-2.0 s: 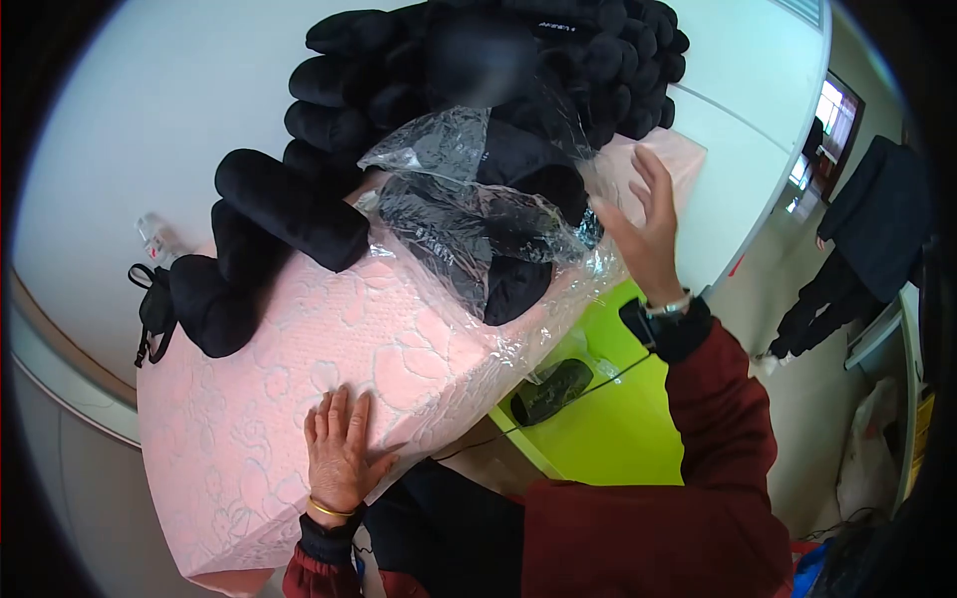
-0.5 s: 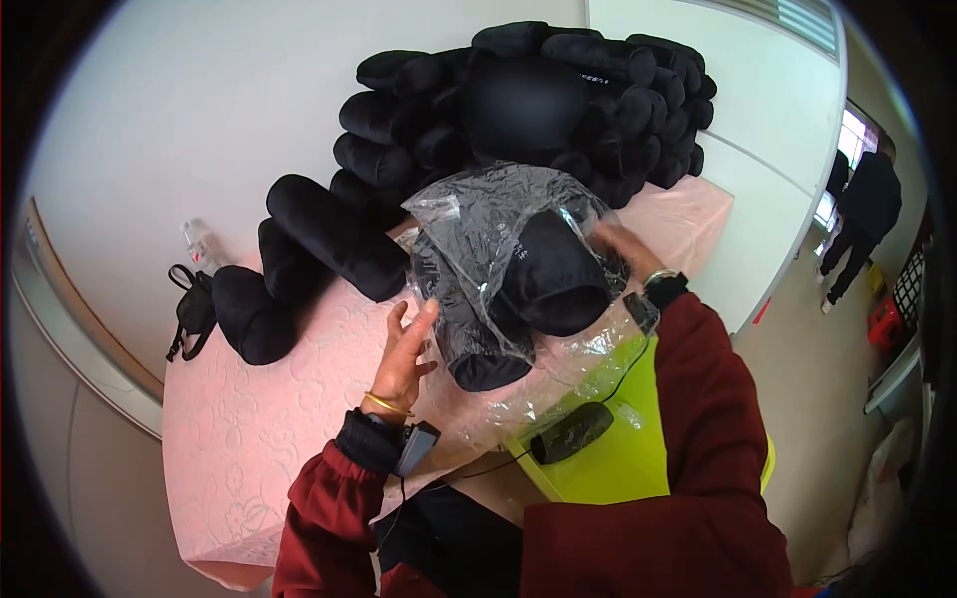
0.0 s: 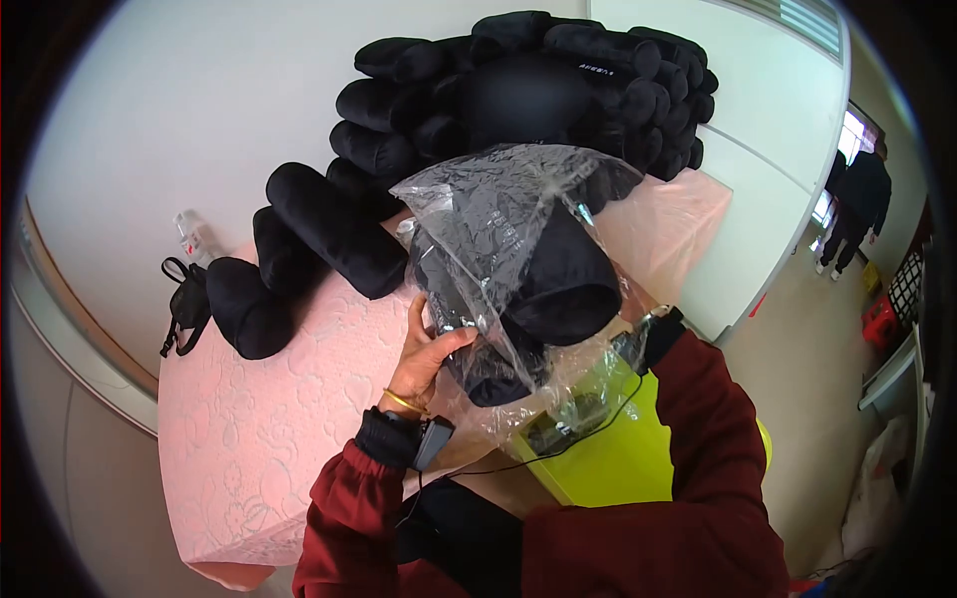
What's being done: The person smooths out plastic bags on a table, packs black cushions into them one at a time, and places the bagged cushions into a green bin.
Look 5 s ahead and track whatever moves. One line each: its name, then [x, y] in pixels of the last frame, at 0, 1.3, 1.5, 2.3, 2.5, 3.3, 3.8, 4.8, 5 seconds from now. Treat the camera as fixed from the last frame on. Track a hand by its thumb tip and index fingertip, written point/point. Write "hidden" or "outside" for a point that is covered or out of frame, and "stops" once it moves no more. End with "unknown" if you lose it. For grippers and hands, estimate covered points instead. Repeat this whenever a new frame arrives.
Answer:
black cushion in clear plastic bag: hidden [654, 466] [651, 474] hidden hidden [644, 431] stops
black cushion in clear plastic bag: [535, 257] [575, 355] [572, 357] [586, 353] [558, 352] [668, 482] [637, 488] [667, 446] [667, 446]
black cushion in clear plastic bag: [471, 326] [533, 363] [540, 359] [497, 355] [475, 369] [503, 348] [512, 349] [593, 420] [623, 451]
left hand: [468, 334]/[431, 295] [468, 405]/[448, 380] [467, 410]/[444, 382] [468, 413]/[450, 382] [465, 407]/[446, 362] [419, 396]/[399, 343] [426, 398]/[392, 343] [472, 456]/[487, 396] [431, 442]/[432, 385]
right hand: [602, 263]/[590, 244] [663, 489]/[659, 483] [659, 492]/[656, 490] [605, 338]/[585, 314] [589, 377]/[570, 367] [675, 504]/[674, 507] [657, 491]/[662, 490] [622, 452]/[622, 450] [647, 474]/[645, 481]

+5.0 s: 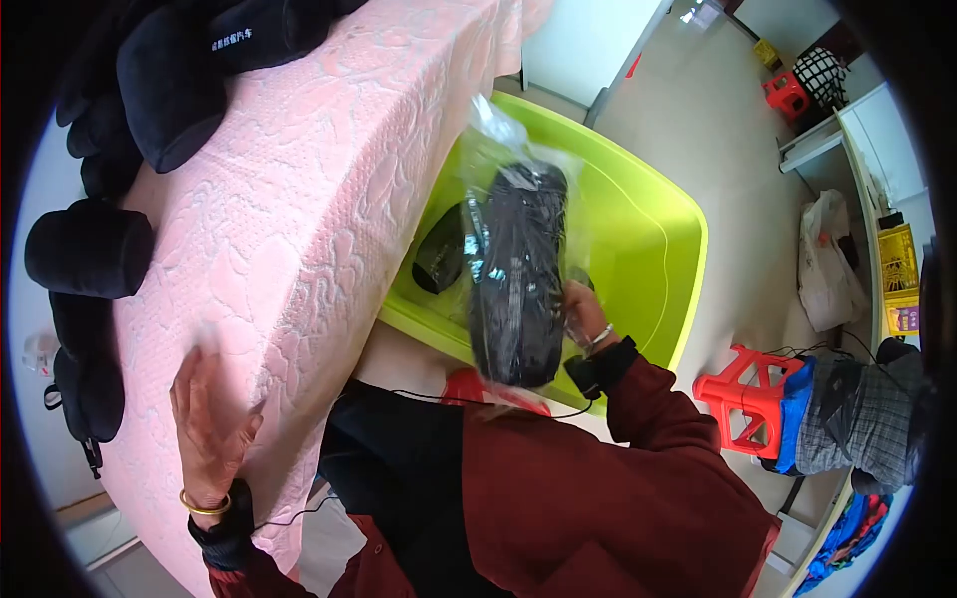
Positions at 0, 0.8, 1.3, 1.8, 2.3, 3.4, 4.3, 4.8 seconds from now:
black cushion in clear plastic bag: [519, 274] [578, 330] [531, 293] [587, 319] [573, 319] [570, 314] [567, 303] [573, 320]
left hand: [255, 423]/[207, 363] [276, 431]/[225, 349] [281, 427]/[222, 345] [281, 421]/[223, 343] [281, 412]/[221, 341] [278, 400]/[219, 338] [277, 406]/[220, 338] [278, 413]/[219, 338]
right hand: [561, 295]/[563, 306] [598, 339]/[601, 346] [547, 313]/[545, 298] [603, 341]/[600, 326] [577, 344]/[583, 341] [568, 334]/[572, 332] [567, 312]/[573, 305] [554, 307]/[548, 311]

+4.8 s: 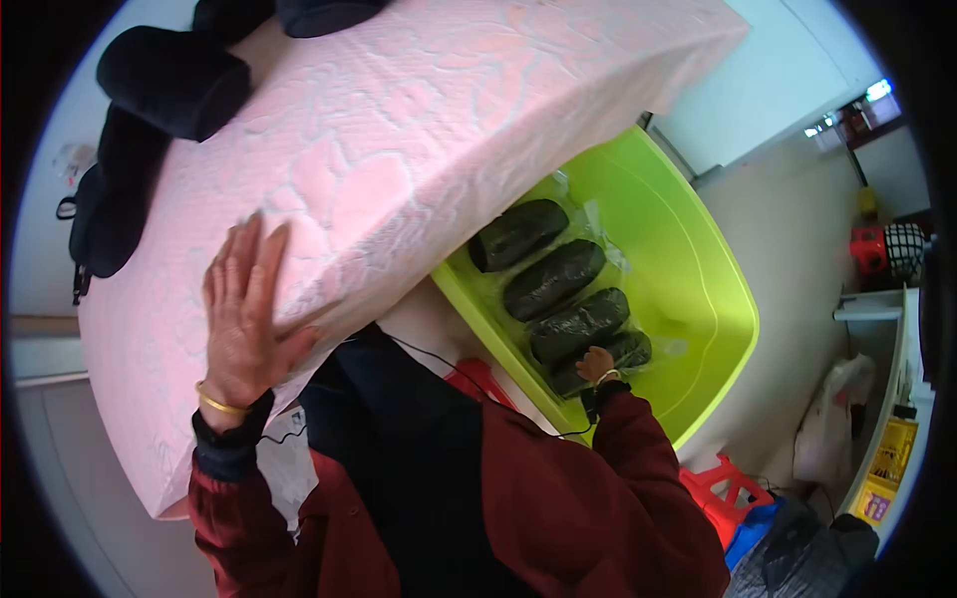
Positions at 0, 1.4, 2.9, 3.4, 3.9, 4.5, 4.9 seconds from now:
left hand: [302, 332]/[280, 228] [273, 403]/[226, 329] [320, 459]/[306, 444] [326, 453]/[334, 454] [334, 476]/[346, 479] [338, 470]/[339, 469] [344, 456]/[346, 451]
right hand: [590, 344]/[582, 344] [294, 305]/[280, 299] [217, 451]/[168, 444] [185, 432]/[150, 444] [174, 440]/[152, 443] [179, 440]/[153, 433] [185, 437]/[155, 433]

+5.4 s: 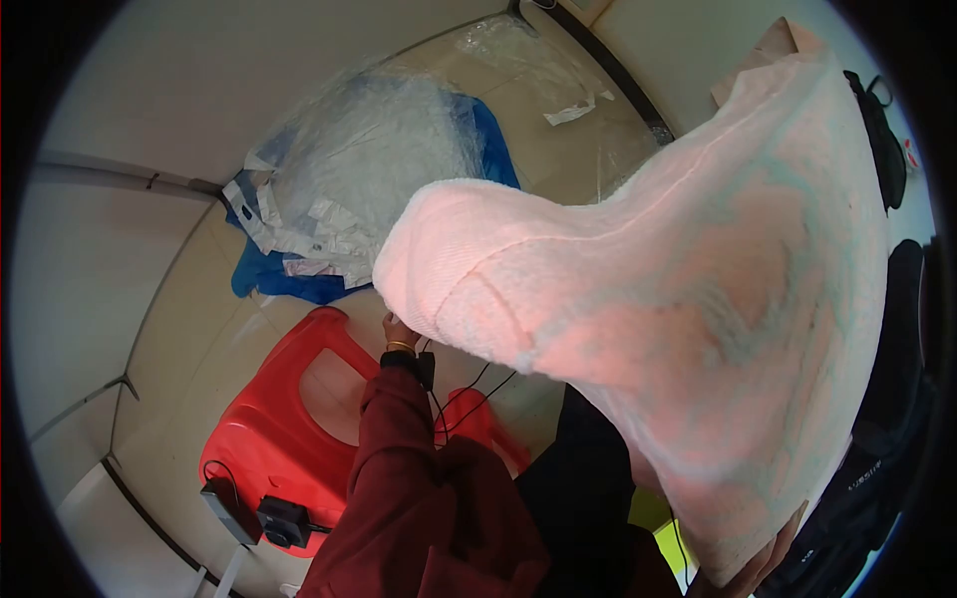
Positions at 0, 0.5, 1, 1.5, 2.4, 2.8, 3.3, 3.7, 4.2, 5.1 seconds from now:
empty clear plastic bag with white handle strip: hidden hidden [391, 285] hidden [812, 560] [772, 582] outside outside outside outside
left hand: [406, 304]/[407, 296] [449, 302]/[449, 291] [424, 312]/[419, 308] outside outside outside outside unknown
right hand: [727, 548]/[771, 525] [729, 553]/[775, 531] [722, 539]/[768, 515] [708, 578]/[763, 568] outside/[753, 586] [744, 592]/[747, 585] outside outside outside outside

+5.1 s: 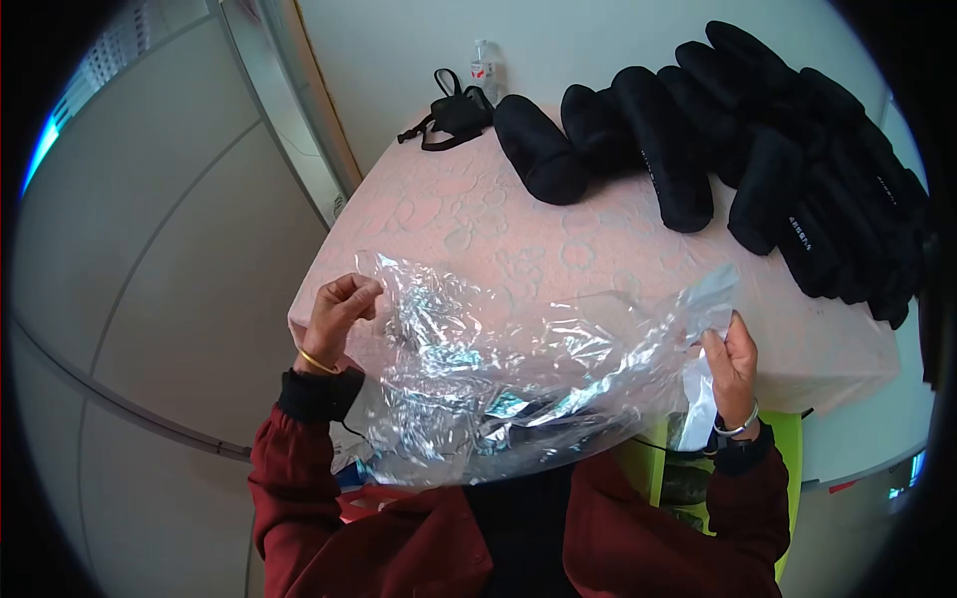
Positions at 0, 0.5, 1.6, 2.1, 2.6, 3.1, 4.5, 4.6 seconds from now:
empty clear plastic bag with white handle strip: [523, 381] [508, 319] [503, 319] [496, 321] [516, 302] [518, 298] [520, 290] [520, 290]
left hand: [368, 281]/[374, 295] [316, 275]/[344, 256] [381, 283]/[366, 242] [383, 261]/[350, 216] [339, 285]/[338, 268] [373, 291]/[348, 250] [535, 339]/[536, 298] [606, 367]/[611, 313]
right hand: [707, 331]/[701, 321] [716, 315]/[708, 315] [671, 307]/[657, 319] [659, 310]/[652, 321] [683, 288]/[677, 296] [677, 293]/[670, 301] [599, 363]/[603, 308] [598, 362]/[601, 312]

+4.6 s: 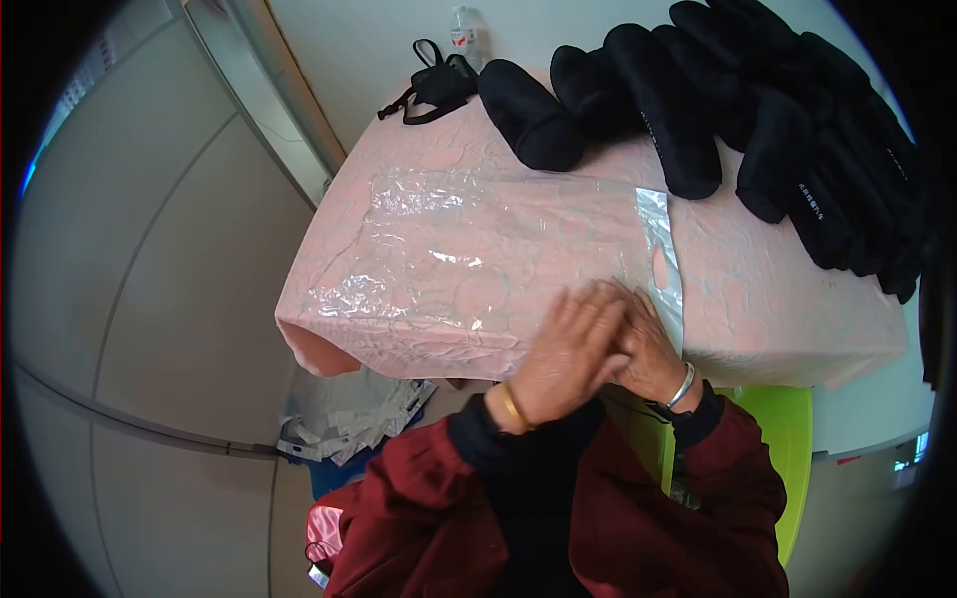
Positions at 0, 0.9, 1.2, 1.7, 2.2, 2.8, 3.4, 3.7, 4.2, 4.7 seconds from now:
left hand: [608, 355]/[611, 297] [367, 295]/[341, 264] [488, 346]/[488, 298] [364, 335]/[374, 312] [526, 333]/[528, 272] [470, 303]/[446, 250] [396, 308]/[374, 268] [525, 339]/[520, 279] unknown
right hand: [600, 346]/[601, 293] [612, 377]/[613, 304] [611, 352]/[593, 317] [633, 357]/[613, 328] [612, 350]/[618, 293] [622, 367]/[622, 304] [638, 345]/[642, 296] [617, 340]/[621, 290] unknown

